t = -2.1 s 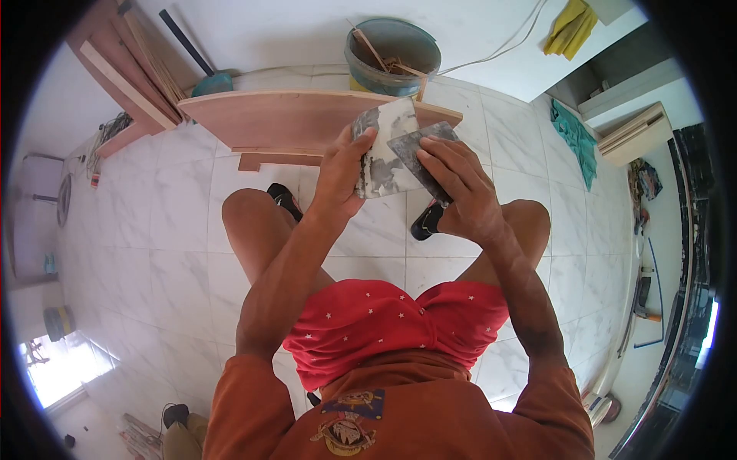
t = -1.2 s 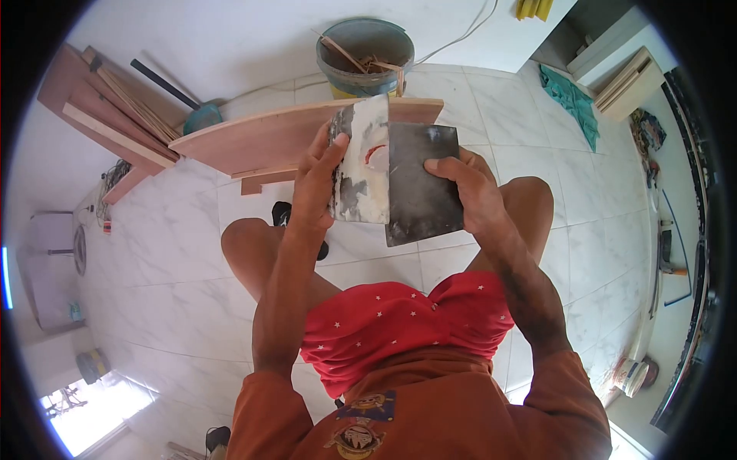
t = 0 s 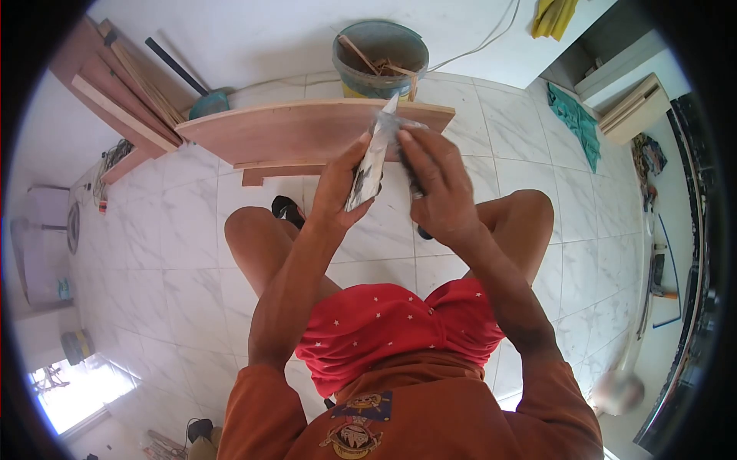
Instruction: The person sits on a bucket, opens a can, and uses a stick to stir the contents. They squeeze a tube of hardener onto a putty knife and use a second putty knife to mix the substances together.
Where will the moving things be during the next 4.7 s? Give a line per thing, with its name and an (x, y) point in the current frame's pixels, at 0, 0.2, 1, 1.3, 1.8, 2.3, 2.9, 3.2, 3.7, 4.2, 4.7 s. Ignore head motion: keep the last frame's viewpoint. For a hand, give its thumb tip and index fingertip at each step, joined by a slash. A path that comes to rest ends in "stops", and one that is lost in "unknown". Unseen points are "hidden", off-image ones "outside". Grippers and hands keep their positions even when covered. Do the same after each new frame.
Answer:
putty knife crusted with white filler: (372, 158) (360, 152) (369, 153) (356, 140) (346, 142) (331, 129) (332, 113) (336, 116) (339, 114) stops
dark metal putty knife: (400, 140) (415, 146) (439, 175) (434, 169) (392, 165) (379, 149) (386, 126) (374, 129) (377, 128) (383, 125) (384, 114)
left hand: (365, 141)/(379, 140) (352, 139)/(374, 132) (347, 128)/(357, 118) (332, 126)/(326, 112) (326, 130)/(319, 119) (316, 127)/(308, 120) (319, 124)/(304, 116) (323, 121)/(313, 117) (326, 121)/(314, 117) (327, 120)/(316, 118) (328, 120)/(315, 108)
right hand: (420, 174)/(404, 135) (434, 170)/(418, 138) (451, 175)/(441, 171) (448, 194)/(440, 163) (419, 190)/(400, 154) (409, 176)/(392, 139) (407, 160)/(389, 117) (404, 155)/(387, 114) (402, 152)/(388, 114) (401, 150)/(386, 112) (407, 145)/(383, 108)

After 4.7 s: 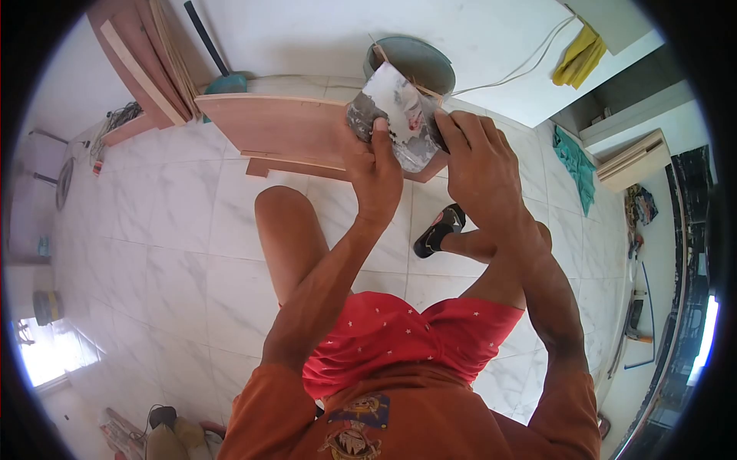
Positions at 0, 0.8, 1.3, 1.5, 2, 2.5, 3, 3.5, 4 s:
putty knife crusted with white filler: (395, 115) (386, 131) (403, 153) (404, 164) (403, 163) (406, 156) (408, 157) (410, 157) (411, 152)
dark metal putty knife: (435, 129) (450, 148) (451, 135) (442, 159) (442, 157) (451, 145) (449, 143) (451, 146) (442, 143)
left hand: (385, 121)/(370, 107) (368, 119)/(363, 109) (394, 123)/(397, 116) (405, 130)/(408, 122) (404, 128)/(413, 124) (398, 123)/(408, 119) (401, 123)/(410, 117) (397, 124)/(402, 114) (389, 123)/(394, 111)
right hand: (449, 162)/(437, 123) (462, 166)/(437, 135) (481, 152)/(442, 142) (483, 156)/(444, 154) (484, 150)/(448, 149) (495, 146)/(451, 139) (488, 146)/(453, 141) (485, 159)/(454, 151) (481, 154)/(457, 145)

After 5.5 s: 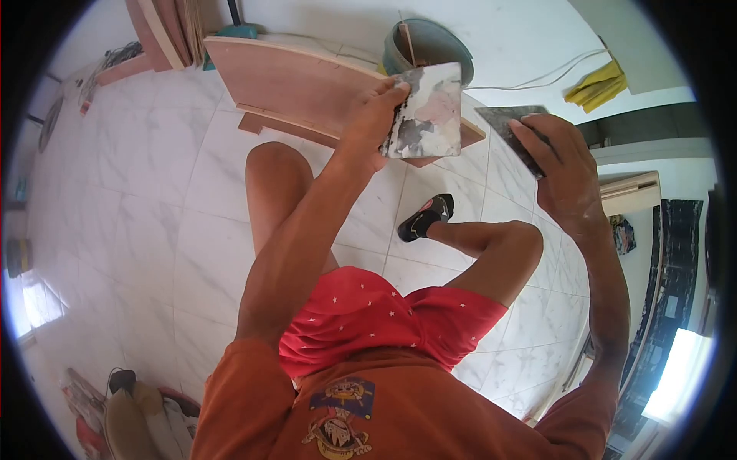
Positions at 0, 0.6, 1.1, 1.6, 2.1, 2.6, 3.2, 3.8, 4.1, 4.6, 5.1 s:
putty knife crusted with white filler: (424, 112) (451, 75) (478, 106) (469, 100) (467, 109) (419, 133) (421, 143) (424, 129) (417, 133) (427, 129) (432, 122)
dark metal putty knife: (515, 133) (482, 168) (484, 157) (484, 151) (476, 145) (516, 145) (474, 157) (506, 149) (457, 150) (511, 136) (479, 138)
left hand: (406, 84)/(416, 83) (428, 84)/(407, 60) (462, 128)/(454, 102) (457, 121)/(448, 100) (448, 129)/(450, 112) (397, 103)/(412, 99) (411, 106)/(422, 102) (422, 101)/(437, 108) (416, 104)/(436, 112) (417, 88)/(423, 90) (431, 93)/(413, 96)
right hand: (540, 162)/(515, 127) (496, 167)/(486, 162) (496, 153)/(486, 150) (498, 145)/(486, 150) (499, 137)/(487, 126) (519, 169)/(520, 136) (480, 206)/(472, 160) (499, 177)/(510, 137) (454, 186)/(466, 150) (527, 168)/(518, 131) (510, 164)/(487, 134)

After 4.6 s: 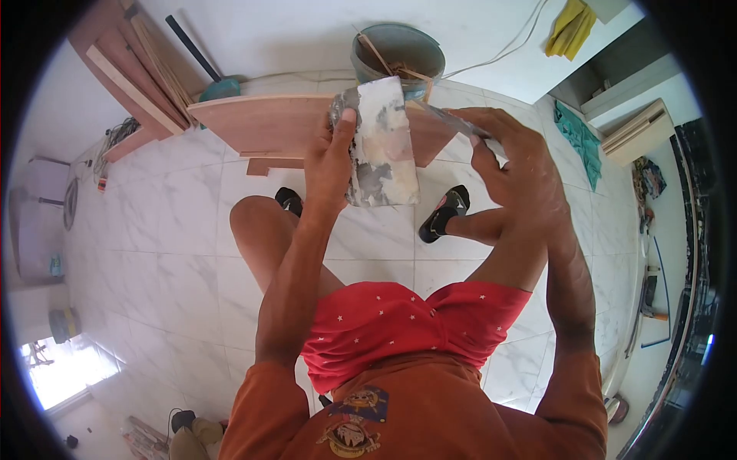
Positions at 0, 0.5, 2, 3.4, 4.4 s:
putty knife crusted with white filler: (377, 143) (371, 137) (338, 116) (338, 102) (324, 102)
dark metal putty knife: (451, 121) (425, 134) (397, 137) (409, 137) (394, 133)
left hand: (349, 110)/(363, 106) (355, 113)/(349, 119) (310, 118)/(316, 110) (317, 121)/(303, 116) (305, 121)/(293, 116)
right hand: (481, 148)/(456, 113) (468, 148)/(429, 128) (428, 173)/(404, 130) (412, 148)/(413, 135) (403, 142)/(398, 122)

